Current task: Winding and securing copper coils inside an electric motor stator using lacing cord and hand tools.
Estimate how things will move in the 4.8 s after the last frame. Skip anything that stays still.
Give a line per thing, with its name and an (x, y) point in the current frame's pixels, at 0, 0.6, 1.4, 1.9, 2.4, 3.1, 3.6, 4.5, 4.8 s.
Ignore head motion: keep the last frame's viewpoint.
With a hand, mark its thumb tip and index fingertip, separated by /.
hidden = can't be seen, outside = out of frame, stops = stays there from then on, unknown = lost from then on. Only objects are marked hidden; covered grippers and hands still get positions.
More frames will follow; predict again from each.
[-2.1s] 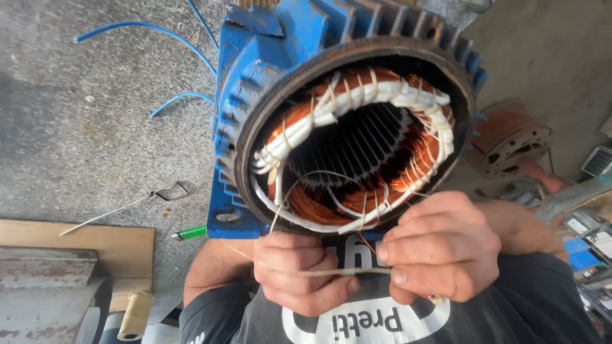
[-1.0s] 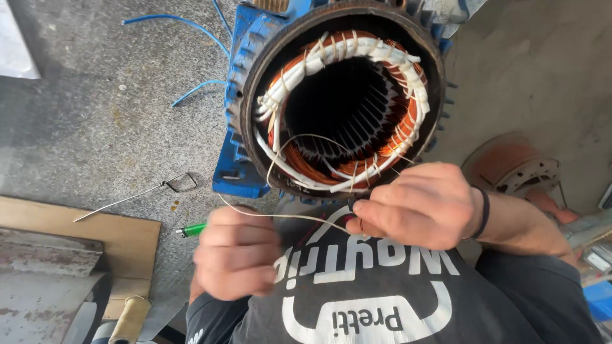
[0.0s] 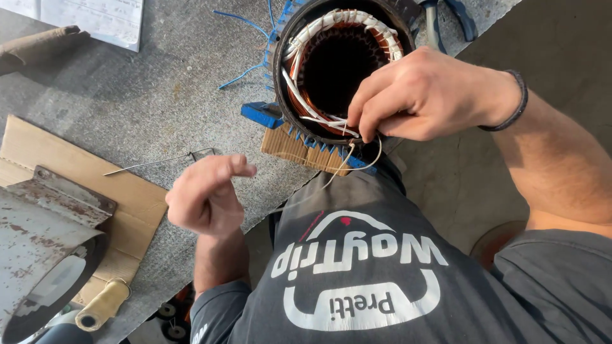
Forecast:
blue motor stator with copper windings: (340, 73) (340, 73) (336, 56) outside outside outside outside outside (346, 9)
white lacing cord: (325, 183) (373, 164) (249, 39) stops
copper wire lacing needle: hidden hidden (360, 84) (279, 14) outside outside (268, 18) (296, 29) (316, 47)
yellow-faced mallet: hidden hidden (295, 105) (295, 105) (295, 105) (297, 84) (262, 96) (215, 82) (218, 81)
left hand: (227, 177)/(231, 168) (295, 173)/(295, 169) (198, 14)/(228, 39) outside unknown
right hand: (382, 127)/(366, 135) (356, 109)/(351, 104) (390, 60)/(398, 50) (321, 29)/outside (249, 2)/outside (277, 15)/(281, 10) (300, 20)/(299, 15) (321, 54)/(317, 49) (337, 79)/(334, 69)

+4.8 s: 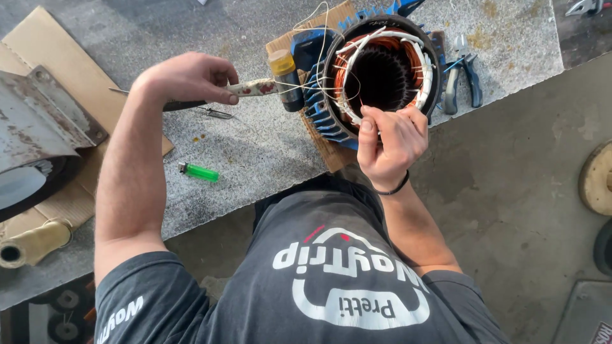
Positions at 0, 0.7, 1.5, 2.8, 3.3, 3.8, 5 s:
blue motor stator with copper windings: (375, 78) (356, 119) (346, 107) stops
white lacing cord: (323, 38) (303, 68) (302, 117) (420, 110) (346, 125) (330, 117) (418, 143)
copper wire lacing needle: (359, 88) (338, 120) (362, 159) hidden hidden hidden hidden
yellow-faced mallet: (244, 91) (238, 114) stops
left hand: (237, 102)/(234, 87) (299, 97)/(276, 84) (243, 64)/(243, 57) (285, 80)/(284, 66) (434, 188)/(450, 176) (434, 184)/(473, 162) (388, 155)/(402, 135)
right hand: (367, 118)/(366, 111) (370, 152)/(377, 141) (394, 188)/(395, 180) unknown

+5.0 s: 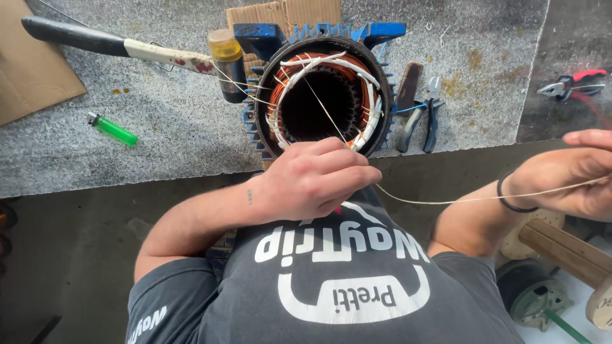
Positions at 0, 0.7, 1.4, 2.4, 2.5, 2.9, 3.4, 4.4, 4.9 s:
white lacing cord: (392, 196) (328, 126) (324, 115) (325, 117) (325, 115) (326, 118) (330, 117) stops
copper wire lacing needle: hidden (360, 61) (336, 53) (337, 57) (336, 55) (341, 50) hidden hidden hidden
left hand: (350, 182)/(376, 171) (348, 192)/(365, 184) (349, 192)/(363, 183) (353, 189)/(364, 183) (354, 188)/(363, 182) (354, 189)/(364, 183) (358, 191)/(370, 182) stops

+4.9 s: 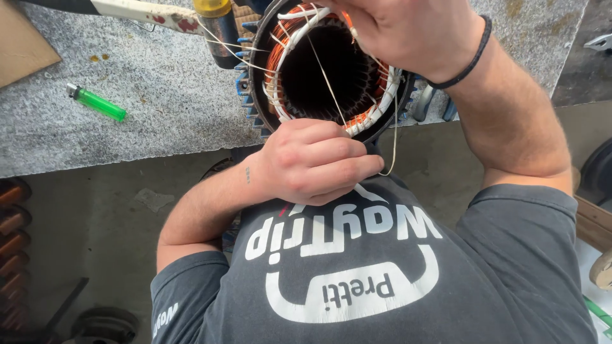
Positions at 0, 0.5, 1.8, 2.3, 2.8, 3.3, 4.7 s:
white lacing cord: (330, 88) (329, 86) (352, 76) (390, 101) (416, 88) (390, 90) (425, 136)
copper wire lacing needle: hidden hidden (356, 127) (441, 197) (480, 183) (467, 166) (529, 256)
left hand: (355, 167)/(377, 161) (355, 172)/(374, 169) outside outside (331, 9)/outside (291, 29)/(291, 6) (286, 28)/outside

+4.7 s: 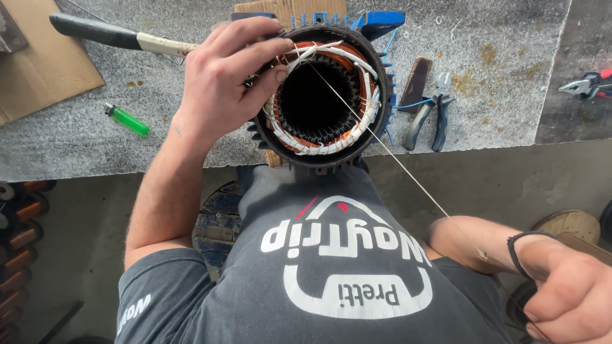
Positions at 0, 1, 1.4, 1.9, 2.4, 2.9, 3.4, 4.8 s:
white lacing cord: (392, 155) (361, 109) (392, 159) (395, 159) (425, 174) (302, 131) (302, 132) (337, 168)
copper wire lacing needle: (512, 282) (431, 195) (498, 281) (527, 283) (554, 285) hidden hidden (355, 54)
left hand: (278, 70)/(280, 50) (314, 45)/(318, 33) (303, 51)/(304, 43) (292, 56)/(290, 47) (376, 163)/(391, 141) (354, 246)/(363, 235) (350, 238)/(354, 228) (283, 140)/(290, 131)
right hand: (550, 321)/(552, 333) (487, 293)/(461, 260) (557, 333)/(549, 337) unknown

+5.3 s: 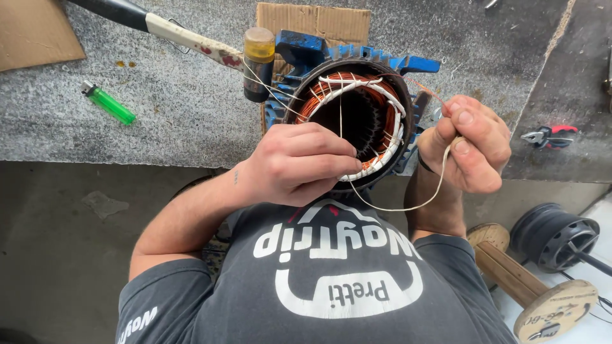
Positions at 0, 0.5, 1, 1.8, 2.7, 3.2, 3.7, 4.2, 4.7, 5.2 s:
white lacing cord: (392, 210) (385, 201) (366, 203) (386, 121) (423, 69) (367, 110) (358, 119) (365, 135) (354, 129) (366, 129)
copper wire lacing needle: (427, 92) (433, 73) (410, 95) hidden hidden (347, 155) (374, 185) (380, 222) (362, 215) (369, 220)
left hand: (337, 170)/(356, 165) (335, 169)/(356, 164) (335, 170)/(355, 165) (342, 166)/(361, 165) (394, 68)/(387, 63) (415, 63)/(426, 59) (336, 70)/(356, 59) (330, 71)/(346, 60) (358, 71)/(370, 59) (346, 59)/(351, 55)
right hand: (437, 124)/(462, 141) (431, 121)/(448, 138) (405, 124)/(419, 145) (382, 63)/(391, 59) (338, 104)/(342, 110) (359, 197)/(373, 198) (392, 207)/(397, 202) (413, 259)/(408, 242) (395, 244)/(393, 230) (401, 257)/(395, 242)

